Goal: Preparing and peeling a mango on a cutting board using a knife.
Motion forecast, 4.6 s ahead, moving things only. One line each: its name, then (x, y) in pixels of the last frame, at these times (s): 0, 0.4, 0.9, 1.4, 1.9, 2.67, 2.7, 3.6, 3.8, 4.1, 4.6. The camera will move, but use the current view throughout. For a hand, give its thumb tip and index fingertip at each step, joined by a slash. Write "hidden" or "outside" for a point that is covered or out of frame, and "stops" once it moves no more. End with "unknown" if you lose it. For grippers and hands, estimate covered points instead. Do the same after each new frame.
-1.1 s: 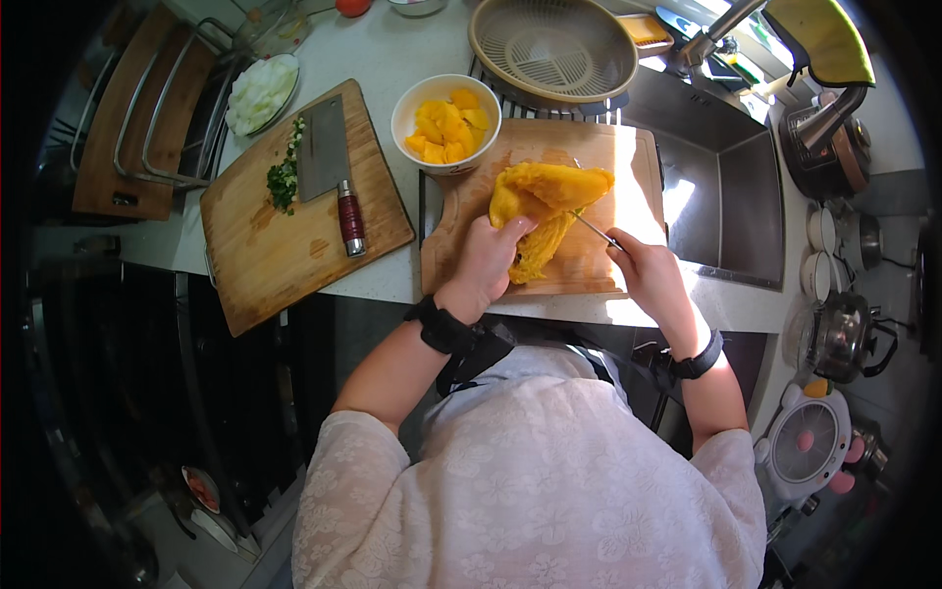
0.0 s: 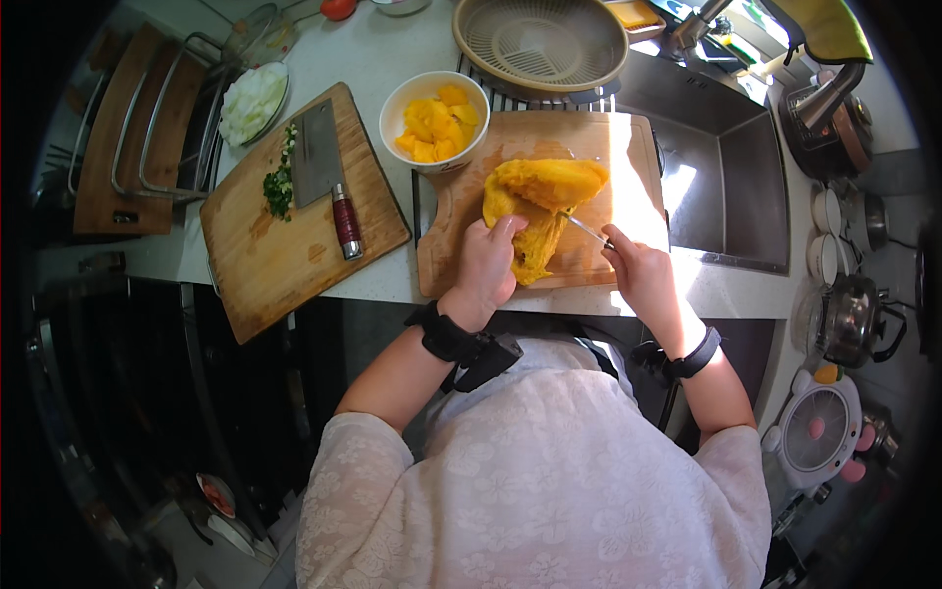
long knife with dark handle: (584, 228) (585, 214) (582, 222) (562, 233) (570, 214) (555, 217) (555, 218) (576, 218) (572, 218) (570, 220) (559, 217)
yellow mango flesh: (553, 183) (555, 171) (551, 175) (547, 183) (554, 172) (548, 178) (544, 178) (534, 183) (528, 186) (516, 190) (504, 208)
large piece of mango peel: (527, 240) (525, 228) (516, 231) (517, 243) (523, 232) (524, 241) (524, 241) (512, 241) (510, 243) (505, 246) (547, 238)
left hand: (519, 216)/(525, 215) (516, 217)/(523, 212) (506, 217)/(514, 213) (511, 224)/(515, 222) (513, 215)/(521, 217) (516, 222)/(519, 216) (515, 222)/(518, 216) (507, 242)/(512, 236) (499, 247)/(505, 245) (491, 245)/(490, 244) (482, 266)/(465, 197)
right hand: (606, 253)/(609, 232) (608, 237)/(608, 224) (607, 250)/(609, 231) (593, 262)/(598, 237) (598, 250)/(599, 231) (590, 247)/(596, 224) (590, 247)/(595, 224) (592, 234)/(603, 219) (590, 236)/(596, 216) stops

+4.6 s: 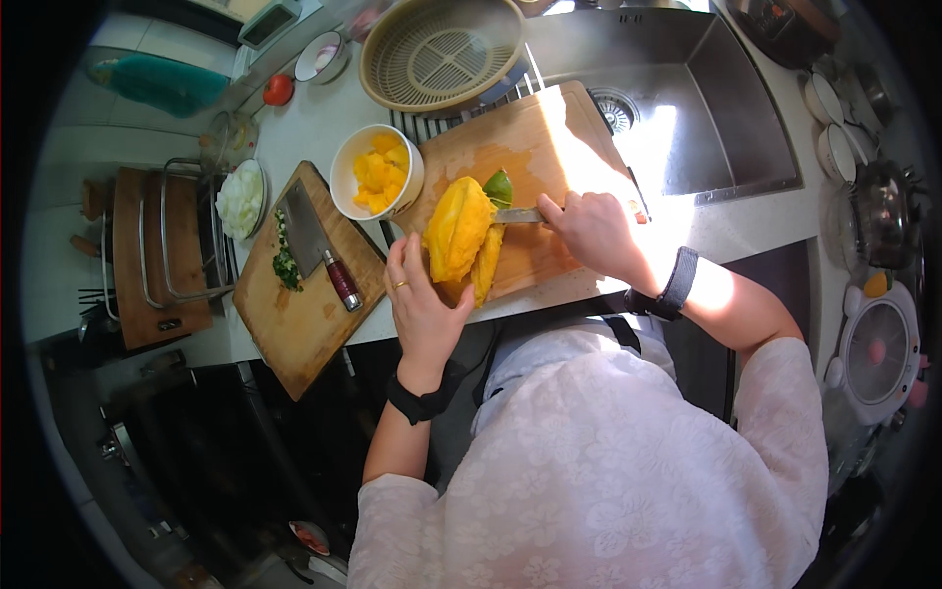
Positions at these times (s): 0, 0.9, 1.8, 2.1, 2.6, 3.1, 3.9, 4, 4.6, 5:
long knife with dark handle: (518, 215) (519, 208) (556, 186) (565, 180) (581, 145) (535, 149) (557, 125) (560, 123) (605, 122) (635, 101)
yellow mango flesh: (456, 228) (457, 214) (476, 187) (467, 194) (466, 205) (476, 219) (495, 207) (495, 207) (499, 208) (467, 213)
large piece of mango peel: (487, 256) (487, 256) (487, 256) (487, 256) (487, 256) (553, 224) (582, 211) (586, 209) (601, 202) (639, 194)
left hand: (459, 285)/(413, 233) (448, 243)/(439, 185) (477, 222)/(483, 193) (461, 222)/(467, 202) (469, 228)/(471, 213) (467, 235)/(443, 209) (511, 233)/(501, 175) (513, 233)/(503, 175) (516, 228)/(507, 177) (484, 237)/(478, 177)
right hand: (557, 222)/(555, 206) (567, 205)/(569, 198) (586, 168)/(598, 185) (603, 169)/(604, 174) (608, 199)/(619, 195) (567, 210)/(577, 199) (601, 199)/(607, 179) (605, 198)/(608, 179) (628, 184)/(635, 172) (654, 179)/(663, 165)

